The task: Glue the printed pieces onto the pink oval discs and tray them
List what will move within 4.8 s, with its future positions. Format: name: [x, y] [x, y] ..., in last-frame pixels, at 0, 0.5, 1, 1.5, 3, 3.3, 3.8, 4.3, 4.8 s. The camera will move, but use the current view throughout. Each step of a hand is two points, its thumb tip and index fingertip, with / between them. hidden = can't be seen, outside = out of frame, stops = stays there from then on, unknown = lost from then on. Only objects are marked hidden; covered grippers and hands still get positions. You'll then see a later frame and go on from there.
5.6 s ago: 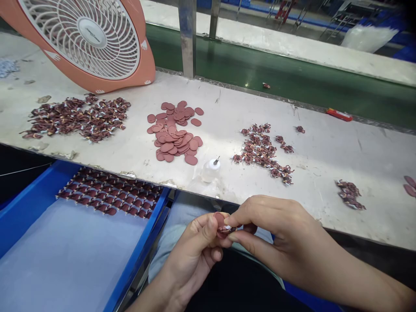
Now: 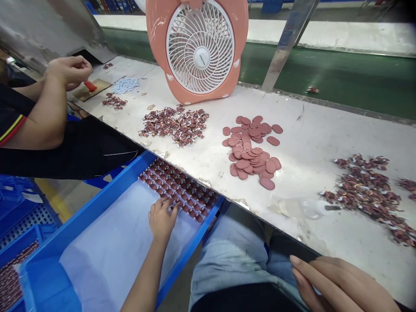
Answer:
clear plastic glue bottle: [306, 208] [306, 208] [306, 208] [306, 208] [306, 208] [306, 208] [296, 206] [377, 257] [372, 265]
pink oval disc: [267, 184] [267, 184] [267, 184] [267, 184] [267, 184] [267, 184] [267, 184] [274, 217] [315, 258]
left hand: [176, 204]/[172, 201] [173, 208]/[169, 206] [174, 206]/[170, 203] [177, 201]/[173, 199] [172, 208]/[168, 206] [169, 207]/[165, 203] [242, 201]/[243, 184] [270, 224]/[289, 229] [326, 261]/[306, 257]

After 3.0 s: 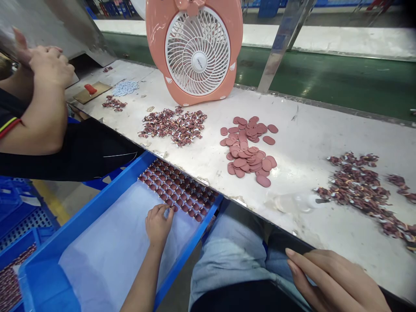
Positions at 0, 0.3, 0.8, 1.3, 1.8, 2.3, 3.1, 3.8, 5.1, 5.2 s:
clear plastic glue bottle: [298, 204] [298, 204] [291, 202] [368, 248] [365, 256] [369, 260] outside outside outside outside
pink oval disc: [263, 181] [263, 181] [263, 181] [270, 213] [308, 249] [316, 280] [310, 265] [311, 266] [311, 269] [312, 269]
left hand: [172, 208]/[167, 206] [169, 206]/[165, 203] [239, 198]/[240, 182] [266, 220]/[284, 224] [317, 250]/[299, 248] [336, 305]/[314, 262] [318, 278]/[310, 252] [325, 284]/[313, 253] [325, 287]/[313, 256] [326, 288]/[314, 257]
right hand: [293, 258]/[290, 256] [310, 253]/[311, 247] [282, 210]/[290, 195] [347, 249]/[340, 230] [339, 262]/[335, 242] [350, 270]/[346, 246] outside outside outside outside

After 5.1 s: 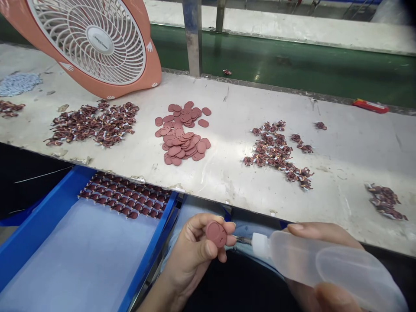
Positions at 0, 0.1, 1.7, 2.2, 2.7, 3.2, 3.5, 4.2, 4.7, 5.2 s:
clear plastic glue bottle: [328, 267] [324, 265] [226, 152] stops
pink oval disc: [216, 234] [217, 234] hidden hidden [216, 230] [225, 262] [228, 261] [226, 254] [226, 251] [228, 251]
brown printed figure piece: [227, 73] [227, 73] [227, 73] [258, 119] [302, 184] [239, 262] [238, 265] [236, 258] [237, 257] [240, 258]
right hand: [316, 285]/[294, 232] [314, 285]/[295, 231] [261, 87]/[262, 81] [281, 58]/[283, 61] [294, 185]/[279, 172] [243, 265]/[230, 256] [243, 266]/[233, 262] [241, 262]/[233, 264] [244, 260]/[235, 263] [247, 262]/[235, 267]

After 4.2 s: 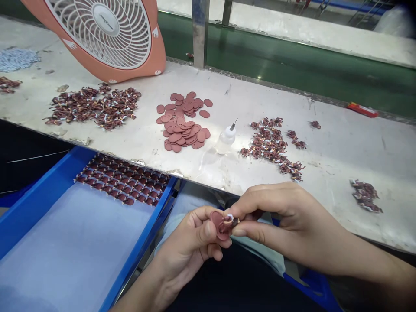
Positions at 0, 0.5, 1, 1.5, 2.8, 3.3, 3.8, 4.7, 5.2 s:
pink oval disc: [220, 225] [220, 223] [222, 224] [221, 224] [219, 229] [224, 254] [215, 219] [194, 182] [161, 170]
brown printed figure piece: [229, 223] [230, 223] [233, 224] [230, 224] [229, 236] [230, 256] [222, 228] [201, 186] [163, 168]
left hand: [216, 222]/[223, 226] [214, 218]/[221, 222] [217, 217]/[224, 222] [217, 221]/[220, 223] [218, 230]/[222, 231] [234, 278]/[227, 243] [219, 232]/[221, 219] [197, 185]/[203, 191] [158, 178]/[177, 176]
right hand: [233, 228]/[226, 229] [235, 228]/[227, 228] [238, 230]/[227, 231] [236, 228]/[229, 235] [237, 242]/[231, 245] unknown

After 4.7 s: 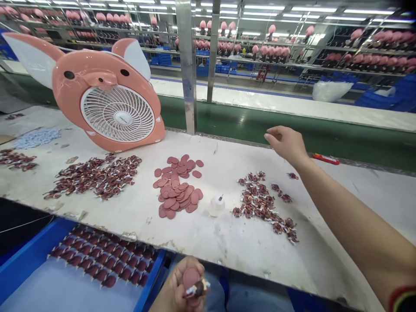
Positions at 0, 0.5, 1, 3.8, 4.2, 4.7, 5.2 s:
clear plastic glue bottle: [216, 207] [216, 207] [216, 207] [216, 207] [216, 207] [240, 235] [239, 304]
pink oval disc: [191, 281] [168, 269] [169, 310] [114, 293] [112, 297] stops
brown printed figure piece: [198, 289] [168, 269] outside [108, 290] [104, 293] stops
pink oval disc: hidden hidden hidden hidden hidden [187, 234] outside
left hand: [194, 276]/[201, 279] [154, 272]/[174, 259] [155, 311]/[181, 293] [112, 291]/[110, 288] [157, 230]/[154, 218] [179, 238]/[184, 244] outside
right hand: [267, 138]/[267, 138] [269, 146]/[272, 147] [244, 298]/[228, 291] unknown

